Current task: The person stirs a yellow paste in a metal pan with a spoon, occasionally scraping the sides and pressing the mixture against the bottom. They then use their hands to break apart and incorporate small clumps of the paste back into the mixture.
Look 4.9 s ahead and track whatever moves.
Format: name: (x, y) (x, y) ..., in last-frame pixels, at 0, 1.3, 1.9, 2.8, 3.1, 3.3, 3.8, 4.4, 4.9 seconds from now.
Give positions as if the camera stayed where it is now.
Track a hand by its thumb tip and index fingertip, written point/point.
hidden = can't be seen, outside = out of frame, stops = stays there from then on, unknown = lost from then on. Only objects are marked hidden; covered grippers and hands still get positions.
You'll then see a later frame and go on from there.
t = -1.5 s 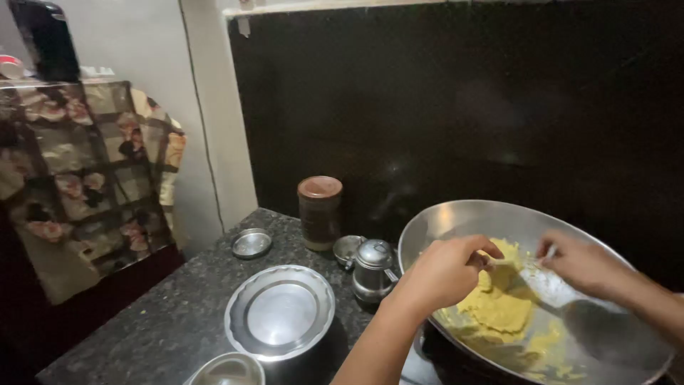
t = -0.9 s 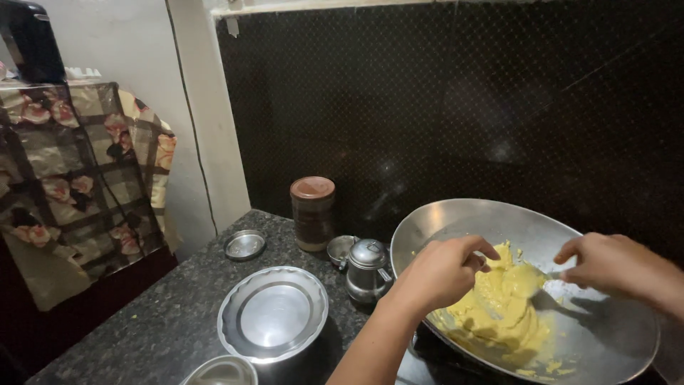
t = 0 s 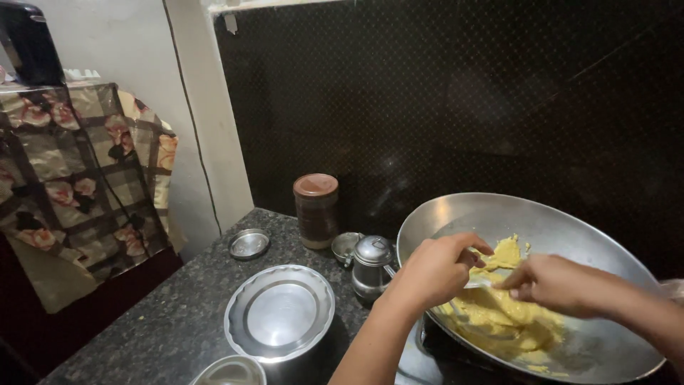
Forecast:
metal spoon: (502, 281) (558, 315) (527, 291) (532, 249) (507, 286) (533, 236) (509, 241) (523, 266) (531, 288)
left hand: (457, 265)/(488, 252) (461, 265)/(481, 254) (469, 262)/(484, 257) (437, 241)/(453, 232) (437, 240)/(454, 232) (438, 243)/(454, 233) (439, 244)/(458, 236) (441, 244)/(461, 236) (445, 243)/(464, 238)
right hand: (514, 295)/(504, 289) (590, 308)/(591, 316) (549, 302)/(552, 308) (573, 263)/(551, 253) (547, 292)/(516, 285) (585, 253)/(552, 237) (552, 263)/(515, 239) (568, 278)/(534, 267) (579, 295)/(540, 292)

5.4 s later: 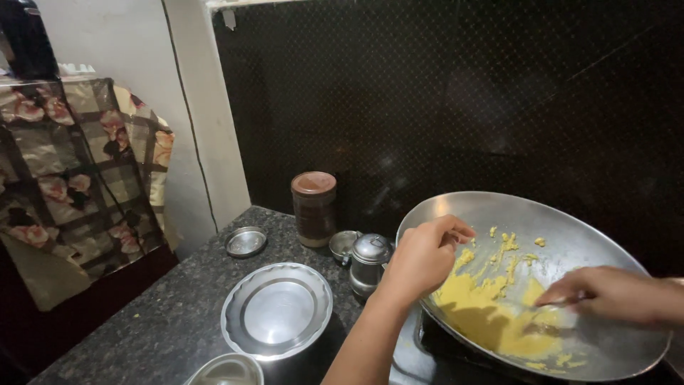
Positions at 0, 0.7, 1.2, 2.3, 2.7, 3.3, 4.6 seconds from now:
metal spoon: (558, 307) (521, 281) (584, 266) (540, 293) (593, 258) (500, 301) (557, 240)
left hand: (449, 239)/(468, 232) (444, 242)/(466, 236) (443, 242)/(466, 233) (437, 244)/(462, 234) (436, 245)/(464, 234) (434, 219)/(445, 222) (446, 227)/(460, 229)
right hand: (572, 310)/(551, 298) (547, 282)/(539, 282) (616, 289)/(608, 272) (573, 300)/(555, 294) (617, 267)/(613, 257) (551, 309)/(519, 301) (611, 259)/(568, 245)

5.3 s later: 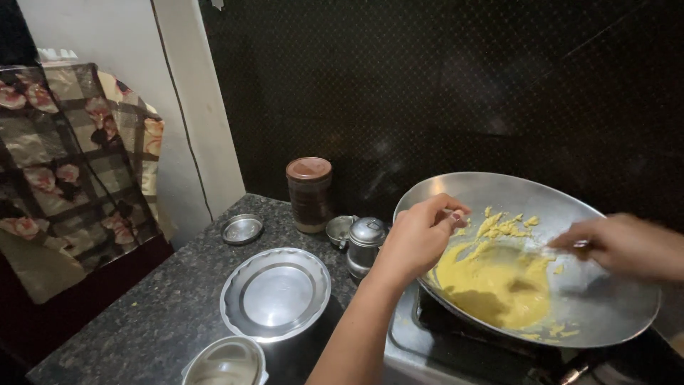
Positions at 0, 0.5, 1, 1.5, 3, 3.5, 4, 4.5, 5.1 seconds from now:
metal spoon: (552, 248) (524, 297) (516, 233) (567, 258) (509, 246) (501, 246) (490, 238) (491, 254) (501, 287)
left hand: (455, 215)/(463, 212) (463, 211)/(463, 214) (458, 206)/(458, 209) (453, 210)/(457, 211) (449, 191)/(454, 212) (450, 196)/(451, 214) (453, 198)/(452, 215) (450, 199)/(451, 216) (442, 205)/(450, 217)
right hand: (585, 255)/(554, 245) (544, 292)/(539, 295) (539, 237)/(537, 240) (597, 259)/(599, 259) (529, 267)/(523, 267) (529, 265)/(520, 264) (513, 259)/(503, 252) (510, 260)/(504, 260) (531, 295)/(525, 295)

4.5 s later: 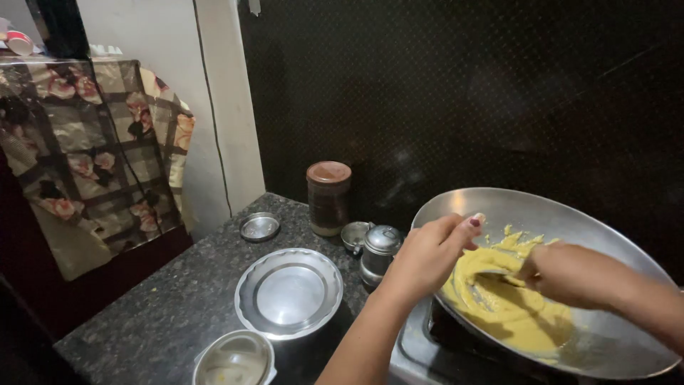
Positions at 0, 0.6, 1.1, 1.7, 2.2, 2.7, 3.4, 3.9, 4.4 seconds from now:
metal spoon: (513, 277) (522, 312) (515, 306) (552, 249) (556, 233) (541, 272) (589, 255) (587, 306) (539, 278)
left hand: (476, 218)/(475, 235) (467, 223)/(473, 236) (463, 227)/(473, 234) (461, 227)/(473, 234) (463, 226)/(473, 233) (468, 228)/(478, 237) (478, 228)/(487, 238) (473, 226)/(483, 234) (466, 224)/(477, 230)
right hand: (533, 285)/(526, 284) (553, 324)/(546, 323) (551, 315)/(540, 310) (586, 280)/(555, 268) (591, 257)/(571, 245) (575, 295)/(567, 274) (614, 286)/(603, 264) (620, 314)/(605, 301) (564, 281)/(558, 288)

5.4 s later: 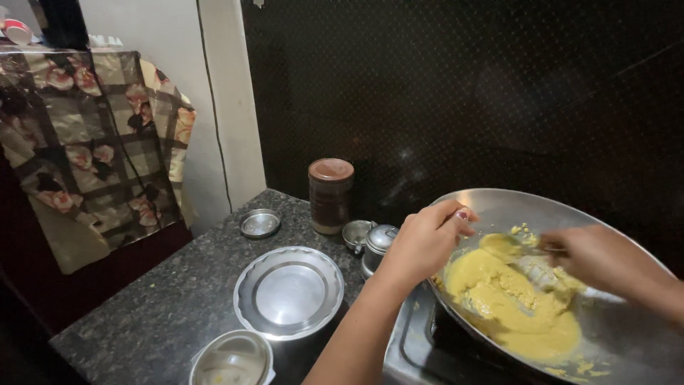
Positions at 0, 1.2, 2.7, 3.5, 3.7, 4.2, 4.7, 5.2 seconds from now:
metal spoon: (531, 250) (573, 247) (534, 268) (597, 266) (530, 251) (557, 271) (549, 285) (542, 272)
left hand: (462, 210)/(471, 216) (464, 217)/(473, 226) (467, 217)/(477, 224) (470, 218)/(482, 225) (468, 217)/(478, 224) (468, 220)/(477, 226) stops
right hand: (558, 266)/(555, 251) (614, 265)/(593, 249) (557, 266)/(552, 277) (616, 273)/(625, 269) (545, 266)/(547, 259) (580, 289)/(587, 297) (562, 295)/(577, 302) (554, 294)/(564, 298)

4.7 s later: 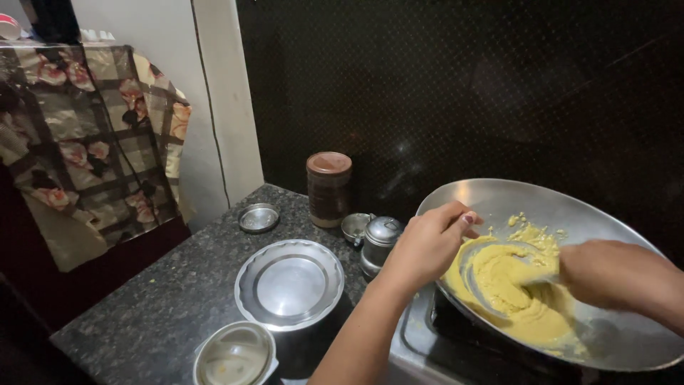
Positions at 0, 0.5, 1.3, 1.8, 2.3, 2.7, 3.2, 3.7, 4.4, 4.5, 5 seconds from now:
metal spoon: (549, 276) (542, 263) (536, 297) (531, 261) (544, 268) (531, 266) hidden hidden hidden hidden (529, 271)
left hand: (469, 214)/(478, 220) (472, 214)/(482, 221) (482, 230)/(479, 227) (523, 281)/(525, 254) (544, 284)/(536, 264) (522, 279)/(542, 236) (535, 273)/(555, 247) (541, 272)/(553, 241) (558, 283)/(578, 247) (553, 275)/(571, 248) (532, 252)/(546, 235)
right hand: (562, 286)/(577, 292) (554, 285)/(563, 288) (565, 302)/(558, 300) (548, 259)/(555, 245) (557, 268)/(551, 253) (542, 283)/(533, 275) (558, 287)/(549, 282) (561, 285)/(542, 279) (539, 288)/(551, 287) (525, 274)/(529, 270) (557, 283)/(551, 279)

